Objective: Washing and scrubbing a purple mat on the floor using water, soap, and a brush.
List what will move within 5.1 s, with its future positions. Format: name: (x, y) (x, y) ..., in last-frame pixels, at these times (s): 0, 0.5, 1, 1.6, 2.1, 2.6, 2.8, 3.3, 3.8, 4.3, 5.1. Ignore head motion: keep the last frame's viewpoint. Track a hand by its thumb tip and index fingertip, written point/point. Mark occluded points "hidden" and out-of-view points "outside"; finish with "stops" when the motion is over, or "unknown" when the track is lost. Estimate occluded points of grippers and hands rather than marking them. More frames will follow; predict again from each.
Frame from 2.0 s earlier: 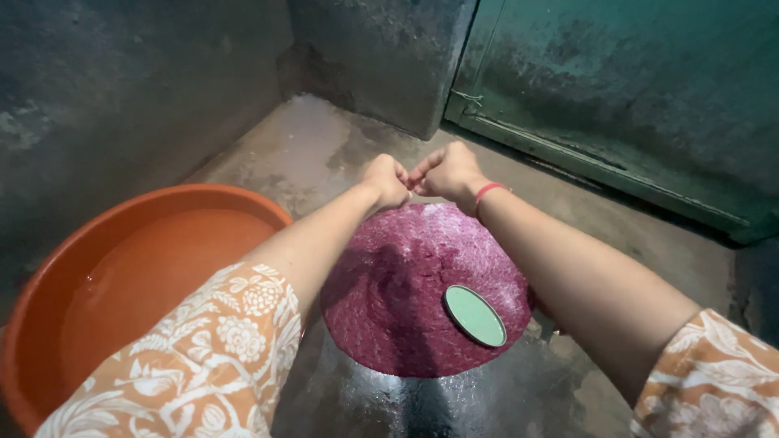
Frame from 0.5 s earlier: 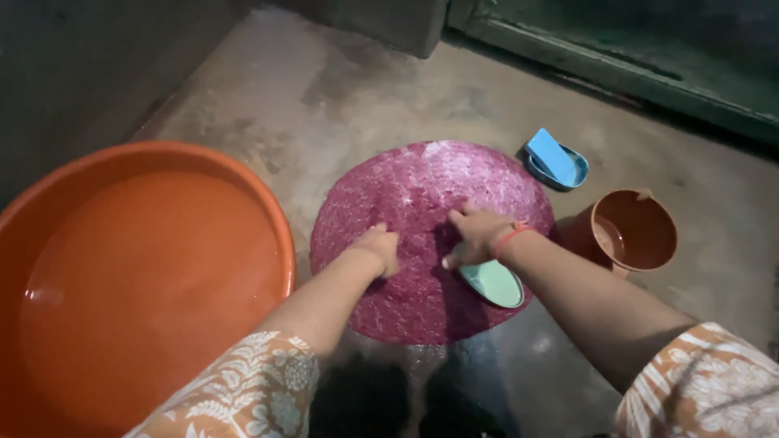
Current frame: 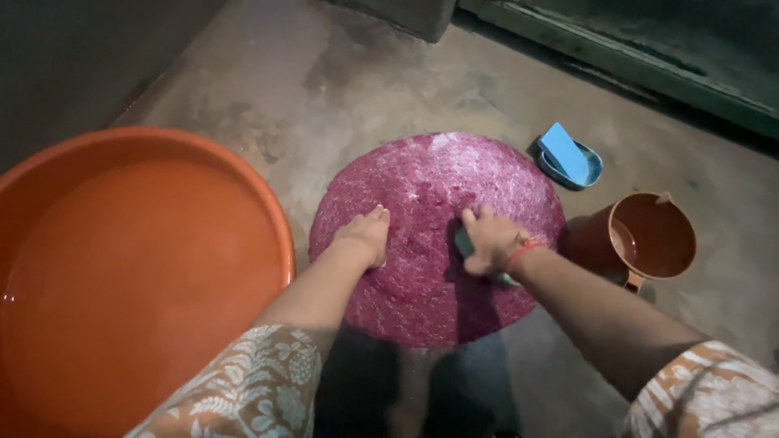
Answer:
purple oval mat: (436, 238) (436, 238) (436, 238) (436, 238) (436, 238) (436, 238) (436, 238) (436, 238) (436, 238) (439, 235) (448, 253)
green oval scrub brush: (486, 255) (467, 218) (504, 227) (495, 251) (498, 258) (481, 254) (501, 249) (458, 275) (487, 259) (492, 258) (479, 250)
left hand: (376, 254)/(384, 211) (377, 269)/(387, 212) (374, 248)/(383, 211) (392, 275)/(391, 223) (398, 304)/(397, 245) (386, 303)/(394, 248) (388, 297)/(396, 246) (380, 293)/(392, 248) (381, 293)/(392, 252) (398, 297)/(379, 226) (396, 345)/(389, 290)
right hand: (471, 269)/(468, 220) (451, 244)/(447, 185) (489, 237)/(518, 196) (493, 274)/(504, 219) (479, 294)/(479, 250) (483, 268)/(504, 233) (478, 271)/(495, 231) (457, 296)/(461, 254) (476, 289)/(521, 255) (480, 284)/(521, 236) (476, 277)/(508, 221)

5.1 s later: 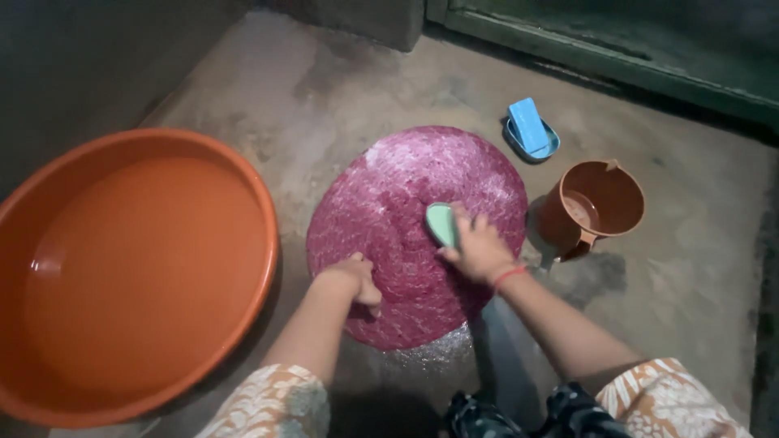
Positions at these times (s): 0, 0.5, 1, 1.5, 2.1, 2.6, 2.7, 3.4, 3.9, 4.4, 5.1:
green oval scrub brush: (447, 231) (440, 253) (459, 234) (428, 250) (429, 239) (424, 239) (416, 248) (401, 265) (422, 242) (391, 255) (412, 261)
left hand: (372, 317)/(367, 272) (353, 273)/(350, 252) (352, 271)/(343, 257) (345, 283)/(357, 258) (347, 282)/(352, 261) (345, 286)/(356, 261) (346, 295)/(356, 263) (354, 274)/(347, 261) (344, 299)/(358, 263) (339, 307)/(355, 261) (343, 307)/(358, 257)
right hand: (443, 254)/(468, 202) (440, 271)/(439, 236) (445, 264)/(439, 230) (437, 265)/(436, 234) (427, 261)/(420, 231) (420, 265)/(406, 236) (418, 267)/(406, 237) (408, 281)/(398, 252) (410, 274)/(402, 247) (399, 270)/(392, 240) (411, 284)/(398, 253)

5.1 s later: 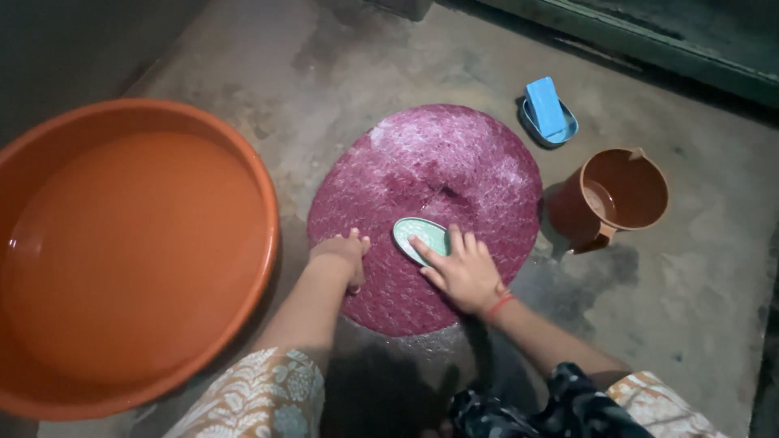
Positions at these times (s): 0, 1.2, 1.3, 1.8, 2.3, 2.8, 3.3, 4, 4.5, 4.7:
green oval scrub brush: (426, 243) (457, 245) (461, 233) (448, 239) (465, 249) (474, 233) (543, 239) (597, 274) stops
left hand: (351, 289)/(367, 236) (366, 259)/(363, 203) (370, 256)/(364, 202) (383, 268)/(362, 215) (368, 281)/(365, 228) (363, 279)/(367, 231) (362, 272)/(371, 237) (385, 283)/(384, 263) (368, 278)/(371, 260) (371, 285)/(377, 253)
right hand: (424, 267)/(412, 234) (481, 238)/(502, 208) (482, 223)/(502, 194) (434, 259)/(445, 210) (453, 267)/(475, 216) (453, 259)/(476, 212) (517, 255)/(542, 206) (507, 273)/(518, 249) (500, 237)/(540, 211) (508, 236)/(524, 227)

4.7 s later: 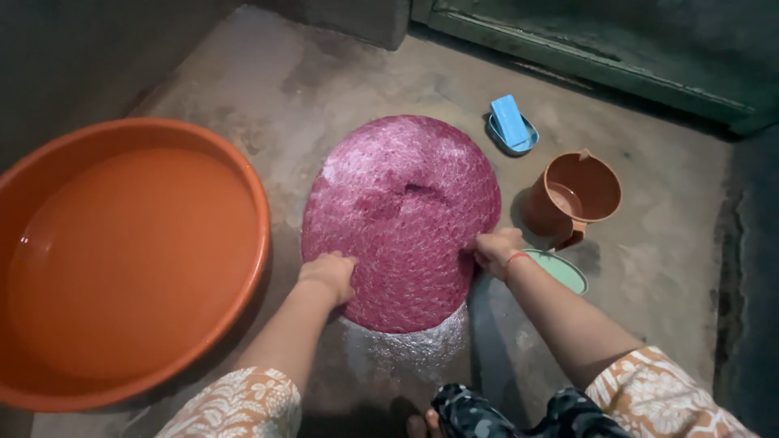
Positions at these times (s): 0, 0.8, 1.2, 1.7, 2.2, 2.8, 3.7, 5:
purple oval mat: (400, 223) (401, 194) (389, 262) (381, 250) (366, 247) (417, 218) (383, 242) (372, 232)
left hand: (347, 291)/(352, 263) (365, 246)/(378, 221) (383, 282)/(372, 270) (368, 248)/(362, 210) (344, 272)/(303, 253) (422, 224)/(416, 193) (382, 280)/(398, 236) (361, 250)/(359, 234)
right hand: (472, 245)/(486, 237) (483, 197)/(492, 178) (461, 244)/(458, 249) (446, 220)/(457, 206) (420, 257)/(449, 229) (448, 180)/(420, 174) (400, 300)/(404, 225) (395, 286)/(383, 228)

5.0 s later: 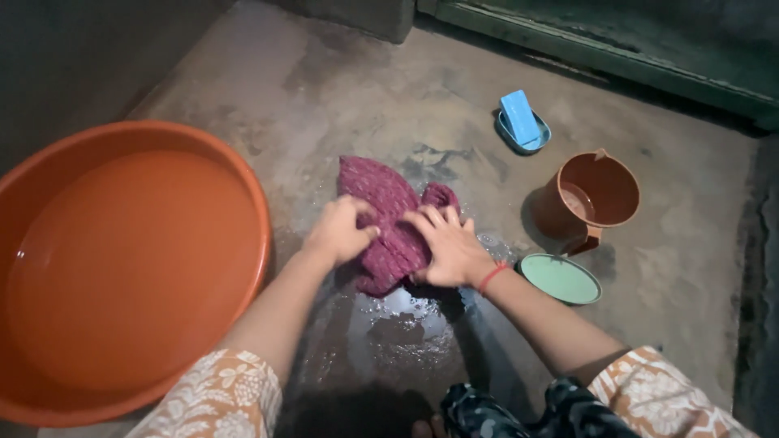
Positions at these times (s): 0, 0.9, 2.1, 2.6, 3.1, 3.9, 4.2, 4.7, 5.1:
purple oval mat: (392, 223) (385, 208) (391, 230) stops
left hand: (380, 241)/(376, 225) (398, 224)/(398, 208) (391, 276)/(397, 239) (394, 253)/(398, 227) (396, 238)/(395, 216) (373, 294)/(396, 237) (377, 264)/(400, 231) (388, 247)/(394, 214) (386, 249)/(388, 220)
right hand: (416, 280)/(404, 219) (403, 225)/(395, 193) (403, 268)/(396, 228) (411, 242)/(400, 217) (415, 230)/(406, 206) (413, 295)/(400, 232) (412, 280)/(405, 232) (407, 239)/(405, 215) (422, 243)/(407, 216)

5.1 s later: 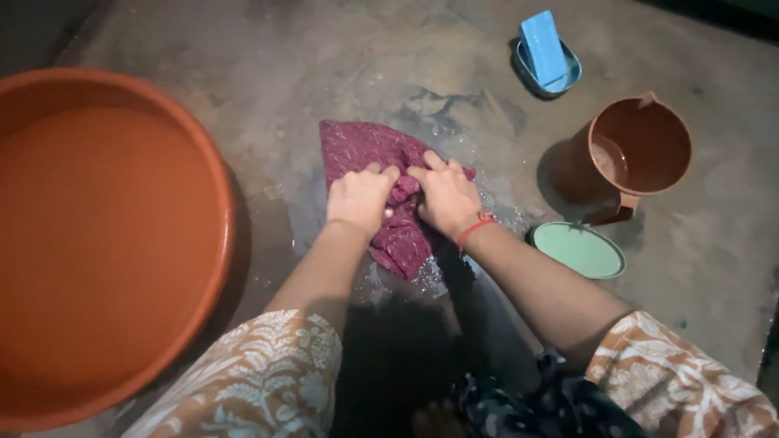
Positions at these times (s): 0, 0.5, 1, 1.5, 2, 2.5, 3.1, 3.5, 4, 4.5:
purple oval mat: (389, 189) (393, 181) (386, 180) (384, 174) (389, 178) (394, 182) (386, 182) (393, 177) (420, 189) (401, 196)
left hand: (385, 211)/(387, 178) (404, 259)/(402, 175) (388, 253)/(395, 174) (390, 236)/(397, 163) (398, 251)/(402, 177) (406, 277)/(401, 183) (403, 234)/(403, 176) (400, 234)/(401, 176) (398, 203)/(384, 156) (361, 224)/(325, 118)
right hand: (427, 205)/(411, 172) (403, 236)/(409, 173) (415, 241)/(407, 174) (421, 225)/(405, 163) (425, 235)/(412, 178) (423, 271)/(411, 178) (417, 237)/(414, 179) (418, 236)/(417, 172) (458, 200)/(456, 179) (466, 196)/(445, 174)

